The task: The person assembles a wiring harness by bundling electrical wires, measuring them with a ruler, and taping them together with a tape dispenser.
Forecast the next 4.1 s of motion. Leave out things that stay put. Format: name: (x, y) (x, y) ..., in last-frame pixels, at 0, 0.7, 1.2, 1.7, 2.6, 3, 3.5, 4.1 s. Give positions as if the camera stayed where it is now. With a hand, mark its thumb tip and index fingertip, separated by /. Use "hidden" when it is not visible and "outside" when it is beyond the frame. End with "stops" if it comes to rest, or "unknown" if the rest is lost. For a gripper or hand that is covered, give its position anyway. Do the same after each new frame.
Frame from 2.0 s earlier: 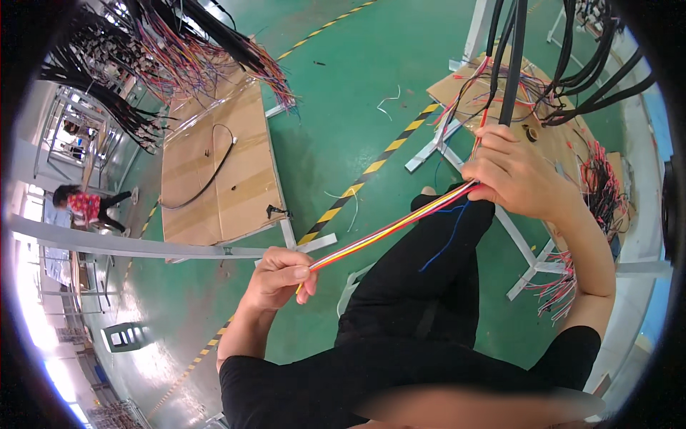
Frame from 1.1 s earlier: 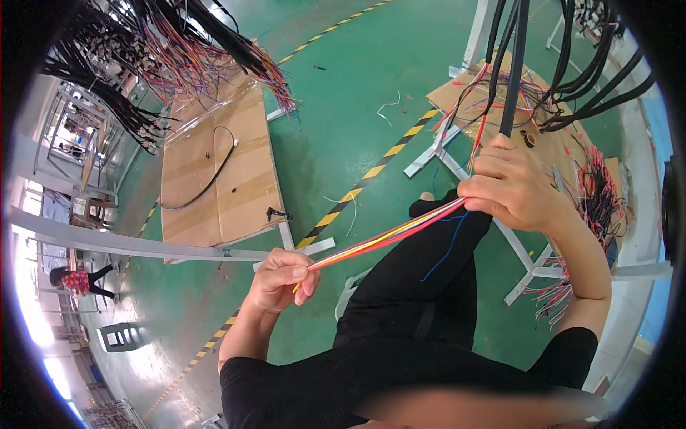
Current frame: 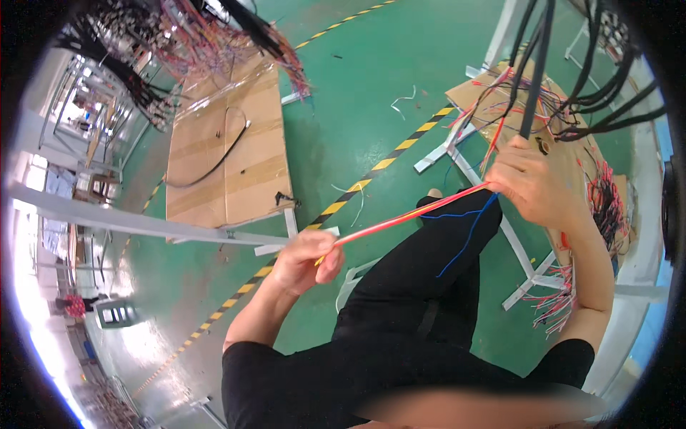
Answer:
black-sheathed cable with multicolored wires: (469, 191) (477, 162) (483, 170) (484, 167) (500, 190) (499, 153) (494, 146) (492, 153)
left hand: (325, 240)/(321, 267) (397, 146)/(427, 156) (364, 154)/(400, 153) (454, 167)/(452, 132) (487, 192)/(486, 187) (472, 169)/(468, 170) (467, 162)/(464, 166) (459, 177)/(458, 176)
right hand: (489, 191)/(498, 186) (501, 163)/(509, 169) (517, 169)/(526, 176) (502, 167)/(508, 171) (509, 196)/(521, 195) (607, 151)/(595, 138) (478, 170)/(471, 157) (488, 156)/(479, 152)

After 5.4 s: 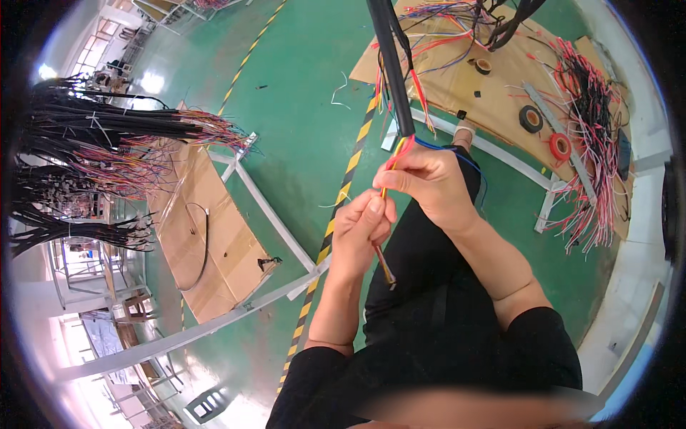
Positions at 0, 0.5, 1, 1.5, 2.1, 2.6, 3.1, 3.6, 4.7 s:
black-sheathed cable with multicolored wires: (401, 150) (424, 124) (435, 148) (436, 143) (430, 141) (428, 143) (425, 148) (425, 140) (442, 147)
left hand: (372, 198)/(389, 210) (405, 208)/(404, 216) (418, 252)/(428, 260) (421, 254)/(431, 260) (418, 187)/(418, 180) (412, 178)/(415, 180) (408, 178)/(412, 181) (412, 179)/(443, 180) (443, 250)/(449, 247)
right hand: (384, 177)/(382, 178) (411, 146)/(414, 150) (430, 127)/(425, 132) (434, 130)/(433, 130) (421, 162)/(420, 164) (418, 164)/(418, 168) (416, 168)/(416, 169) (417, 156)/(418, 158) (441, 128)/(437, 130)

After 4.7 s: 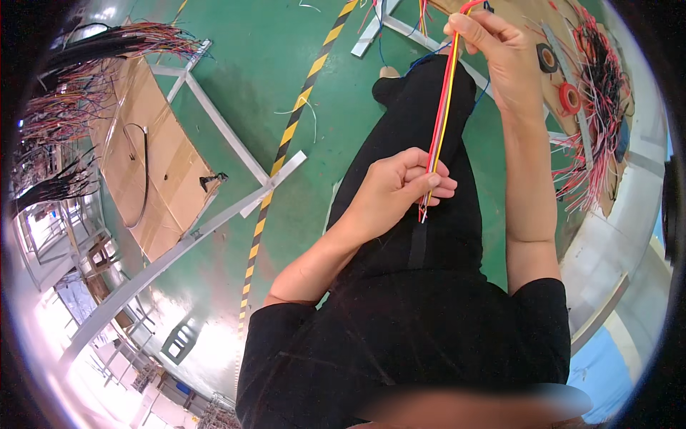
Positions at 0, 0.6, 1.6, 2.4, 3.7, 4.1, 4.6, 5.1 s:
black-sheathed cable with multicolored wires: (454, 45) (456, 45) (455, 44) (442, 29) (450, 52) (451, 54) (447, 26) (468, 22)
left hand: (436, 174)/(442, 171) (430, 172)/(434, 183) (434, 178)/(431, 186) (426, 78)/(443, 77) (436, 170)/(443, 176) (436, 177)/(441, 177) (437, 126)/(448, 117) (418, 139)/(430, 129)
right hand: (459, 22)/(450, 25) (459, 17)/(453, 24) (489, 38)/(475, 37) (426, 52)/(429, 59) (449, 25)/(445, 33) (450, 26)/(450, 40) (433, 42)/(435, 51) (457, 32)/(449, 43)

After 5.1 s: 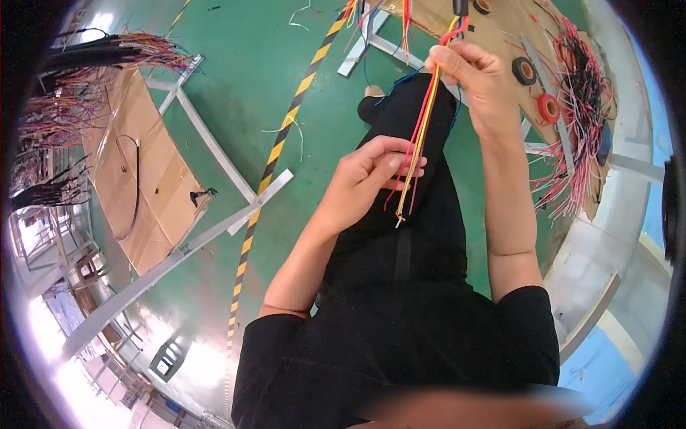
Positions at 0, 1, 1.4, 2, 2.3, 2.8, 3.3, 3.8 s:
black-sheathed cable with multicolored wires: (446, 43) (437, 44) (428, 56) (438, 78) (442, 67) (422, 42) (423, 53) (417, 48)
left hand: (399, 155)/(411, 146) (410, 165)/(409, 165) (426, 113)/(441, 132) (431, 190)/(437, 195) (432, 191)/(436, 189) (405, 75)/(430, 93) (401, 86)/(419, 97) (392, 77)/(407, 95)
right hand: (434, 53)/(428, 64) (430, 51)/(423, 63) (420, 53)/(418, 63) (437, 42)/(431, 52) (438, 40)/(432, 46) (407, 65)/(412, 74) (406, 75)/(401, 83) (526, 90)/(530, 79)

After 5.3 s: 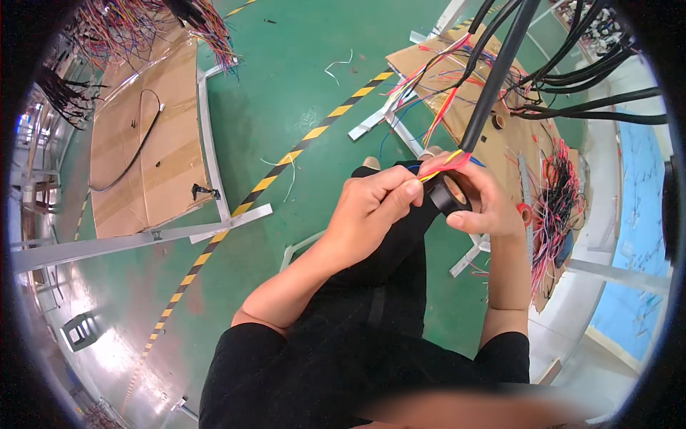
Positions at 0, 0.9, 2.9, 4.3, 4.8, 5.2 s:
black-sheathed cable with multicolored wires: (448, 163) (446, 175) (433, 178) (455, 138) (465, 139) (465, 147)
black tape roll: (450, 194) hidden (406, 175) (511, 178) stops
left hand: (417, 184)/(415, 205) (412, 195)/(408, 217) (400, 199)/(397, 228) (444, 157)/(446, 164) (447, 157)/(459, 160) (450, 169)/(459, 176)
right hand: (454, 223)/(427, 168) (494, 373)/(498, 373) (417, 215)/(395, 174) (535, 206)/(536, 203) (566, 218)/(567, 214) (592, 203)/(591, 202)

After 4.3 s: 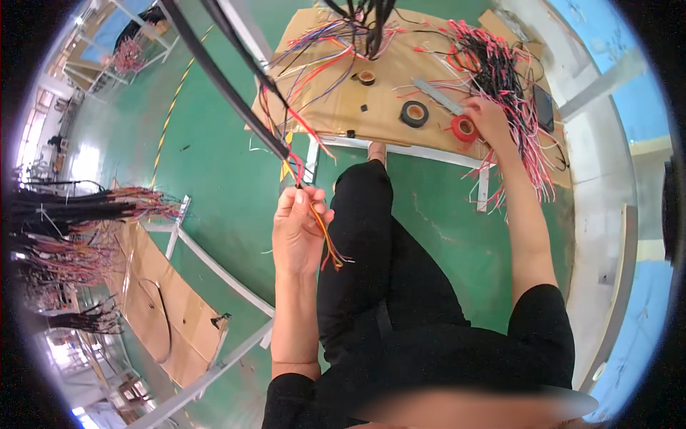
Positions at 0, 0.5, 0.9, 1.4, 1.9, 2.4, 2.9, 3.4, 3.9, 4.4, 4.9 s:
black-sheathed cable with multicolored wires: (294, 168) (303, 158) (309, 164) (309, 154) (304, 174) (312, 164) (316, 166) (308, 171) (279, 161) (278, 162) (292, 168)
thin black wire with red and white leads: hidden hidden hidden (546, 65) (350, 143) (334, 169) (325, 158) (308, 151) (285, 144) (287, 138) (292, 144)
left hand: (298, 192)/(309, 192) (299, 189)/(316, 177) (313, 193)/(328, 188) (324, 183)/(335, 173) (299, 205)/(321, 196) (322, 192)/(337, 195) (328, 198)/(347, 192) (325, 201)/(347, 199) (292, 183)/(308, 184) (288, 185)/(307, 185) (302, 195)/(324, 192)
right hand: (469, 106)/(469, 102) (511, 83)/(508, 79) (514, 47)/(513, 46) unknown

